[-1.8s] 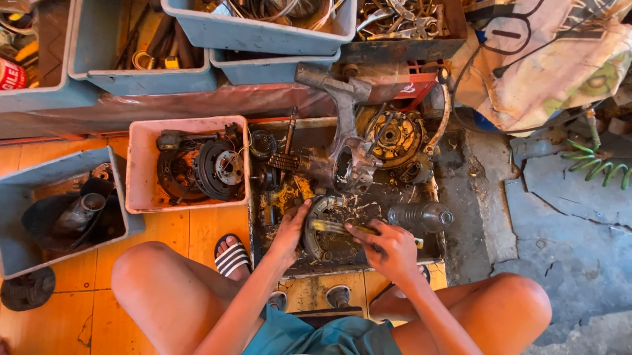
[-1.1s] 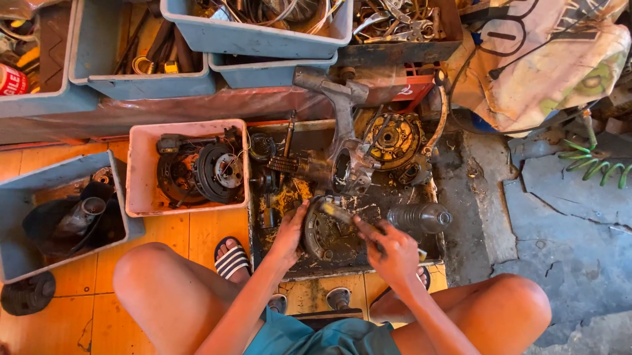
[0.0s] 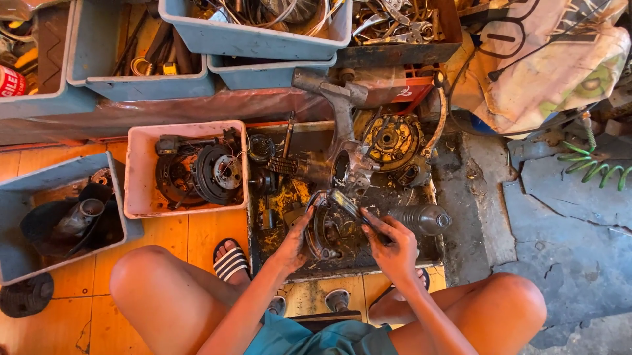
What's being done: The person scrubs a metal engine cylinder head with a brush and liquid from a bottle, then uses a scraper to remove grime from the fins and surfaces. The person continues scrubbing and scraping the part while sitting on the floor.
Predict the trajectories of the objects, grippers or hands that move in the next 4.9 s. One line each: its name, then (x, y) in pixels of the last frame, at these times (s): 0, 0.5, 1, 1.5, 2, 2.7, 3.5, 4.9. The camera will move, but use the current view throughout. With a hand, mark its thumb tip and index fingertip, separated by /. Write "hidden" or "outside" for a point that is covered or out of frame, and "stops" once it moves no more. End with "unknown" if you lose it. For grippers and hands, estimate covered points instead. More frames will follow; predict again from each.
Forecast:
grimy round metal cylinder head: (325, 228) (318, 236) (313, 234) (304, 229) (303, 228) (303, 228) (305, 229) (323, 248)
yellow-handled wire brush: (363, 218) (365, 220) (367, 232) (357, 234) (350, 247) (342, 252) (342, 254) (357, 220)
left hand: (318, 216)/(329, 219) (312, 213)/(311, 220) (305, 209)/(322, 217) (297, 208)/(317, 208) (295, 208)/(306, 211) (290, 205)/(317, 207) (306, 200)/(308, 192) (328, 225)/(341, 257)
right hand: (364, 225)/(362, 215) (370, 228)/(364, 217) (375, 240)/(366, 231) (364, 238)/(350, 227) (357, 252)/(341, 242) (348, 258)/(335, 249) (349, 258)/(337, 256) (348, 235)/(354, 233)

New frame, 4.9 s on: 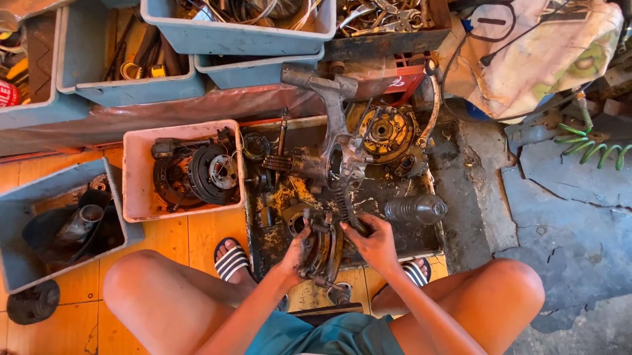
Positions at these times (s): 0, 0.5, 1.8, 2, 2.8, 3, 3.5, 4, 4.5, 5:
grimy round metal cylinder head: (316, 243) (313, 239) (304, 231) (303, 231) (301, 225) (299, 225) (298, 224) (305, 229) (298, 223) (302, 224)
yellow-handled wire brush: (351, 213) (347, 209) (341, 229) (342, 228) (337, 230) (336, 232) (342, 237) (341, 226) (330, 233) (332, 230)
left hand: (320, 219)/(335, 250) (294, 215)/(330, 226) (302, 217)/(316, 214) (299, 214)/(311, 217) (304, 215)/(308, 217) (303, 215)/(307, 211) (294, 210)/(305, 211) (300, 216)/(307, 208) (300, 213)/(302, 211) (306, 220)/(311, 231)
right hand: (342, 228)/(348, 227) (344, 229)/(348, 209) (348, 245)/(343, 224) (349, 244)/(345, 222) (341, 247)/(338, 228) (341, 247)/(336, 232) (347, 247)/(342, 229) (346, 243)/(344, 223) (339, 254)/(333, 239) (341, 253)/(335, 234)

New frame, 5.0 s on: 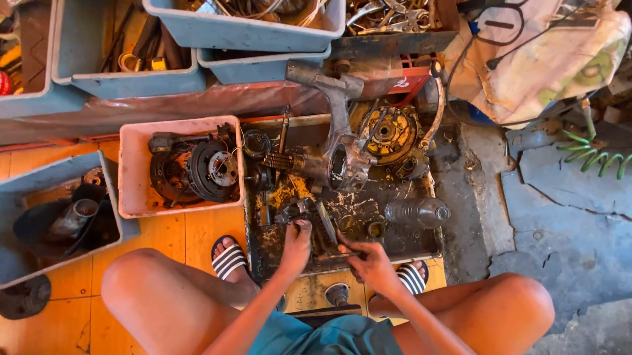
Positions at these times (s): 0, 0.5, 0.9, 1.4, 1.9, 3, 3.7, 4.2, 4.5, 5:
grimy round metal cylinder head: (304, 224) (302, 224) (308, 229) (300, 223) (308, 230) (304, 230) (305, 233) (308, 237) (307, 236) (308, 232)
yellow-handled wire brush: (335, 232) (335, 232) (336, 229) (341, 240) (338, 226) (345, 244) (351, 230) (347, 223) (350, 224) (342, 241)
left hand: (309, 221)/(312, 231) (307, 216)/(314, 213) (309, 225)/(310, 238) (302, 214)/(305, 222) (312, 221)/(315, 210) (302, 210)/(307, 203) (321, 230)/(319, 225) (328, 232)/(302, 232) (319, 233)/(311, 245) (312, 228)/(313, 228)
right hand: (344, 255)/(337, 235) (345, 253)/(337, 243) (343, 249)/(334, 242) (346, 257)/(340, 246) (344, 243)/(347, 252) (349, 253)/(347, 251) (356, 242)/(352, 233) (352, 237)/(348, 227) (353, 240)/(350, 232) (349, 255)/(346, 236)

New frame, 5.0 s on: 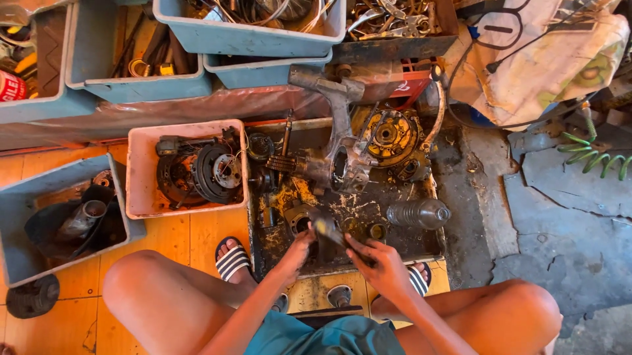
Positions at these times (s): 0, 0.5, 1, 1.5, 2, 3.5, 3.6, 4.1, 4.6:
grimy round metal cylinder head: (311, 234) (310, 231) (308, 232) (305, 232) (308, 236) (294, 219) (303, 220) (309, 228) (309, 228)
yellow-handled wire brush: (344, 243) (344, 250) (341, 247) (337, 260) (342, 245) (331, 239) (335, 229) (335, 232) (348, 232)
left hand: (315, 230)/(316, 230) (299, 217)/(312, 219) (298, 221)/(314, 223) (293, 221)/(308, 223) (305, 230)/(318, 236) (288, 199)/(302, 200) (289, 205)/(304, 206) (293, 212)/(308, 214) (298, 212)/(311, 220)
right hand: (350, 256)/(348, 237) (350, 261)/(346, 244) (349, 261)/(346, 244) (349, 267)/(341, 253) (351, 256)/(346, 240) (339, 242)/(336, 235) (340, 239)/(337, 231) (344, 242)/(340, 233) (355, 243)/(354, 237)

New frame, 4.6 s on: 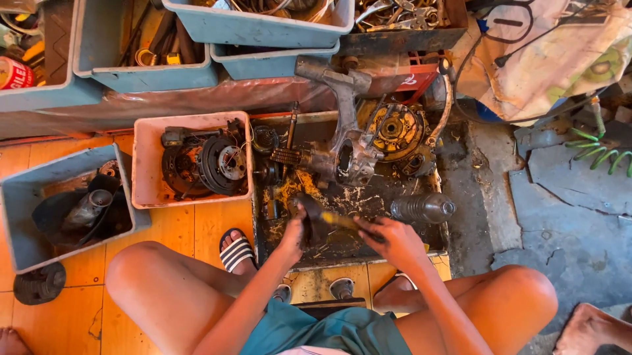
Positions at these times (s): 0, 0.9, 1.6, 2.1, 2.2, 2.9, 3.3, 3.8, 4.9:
yellow-handled wire brush: (353, 225) (354, 235) (363, 235) (362, 228) (362, 227) (361, 223) (323, 212) (326, 205) (333, 215)
left hand: (303, 205)/(315, 214) (350, 248)/(340, 260) (363, 239)/(348, 244) (351, 239)/(337, 238) (351, 240)/(338, 239) (318, 239)/(302, 238) (307, 220)/(297, 228) (310, 225)/(303, 236) (313, 219)/(299, 217)
right hand: (359, 236)/(358, 230) (345, 254)/(349, 258) (354, 242)/(357, 244) (354, 239)/(357, 239) (351, 235)/(354, 235) (357, 235)/(364, 233) (314, 224)/(326, 222) (315, 221)/(326, 220) (323, 224)/(333, 223)

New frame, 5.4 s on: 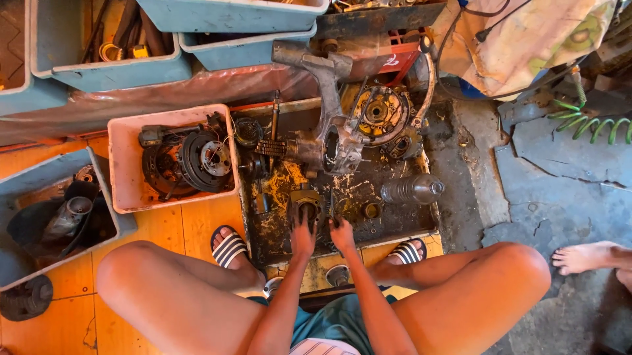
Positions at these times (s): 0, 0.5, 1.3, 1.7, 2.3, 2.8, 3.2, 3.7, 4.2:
yellow-handled wire brush: (332, 206) (347, 215) (380, 218) (377, 216) (382, 219) (321, 213) (311, 212) (326, 205) (319, 202)
left hand: (316, 220)/(306, 207) (317, 219)/(308, 211) (324, 221)/(309, 213) (323, 223)/(307, 214) (321, 221)/(296, 214) (310, 221)/(291, 207) (312, 226)/(298, 217) (318, 215)/(295, 201) (317, 219)/(301, 206)
right hand: (331, 218)/(332, 219) (350, 235)/(351, 230) (388, 234)/(389, 235) (383, 223)/(385, 226) (394, 232)/(397, 236) (329, 225)/(329, 222) (319, 227)/(322, 229) (332, 218)/(333, 222) (330, 216)/(330, 219)

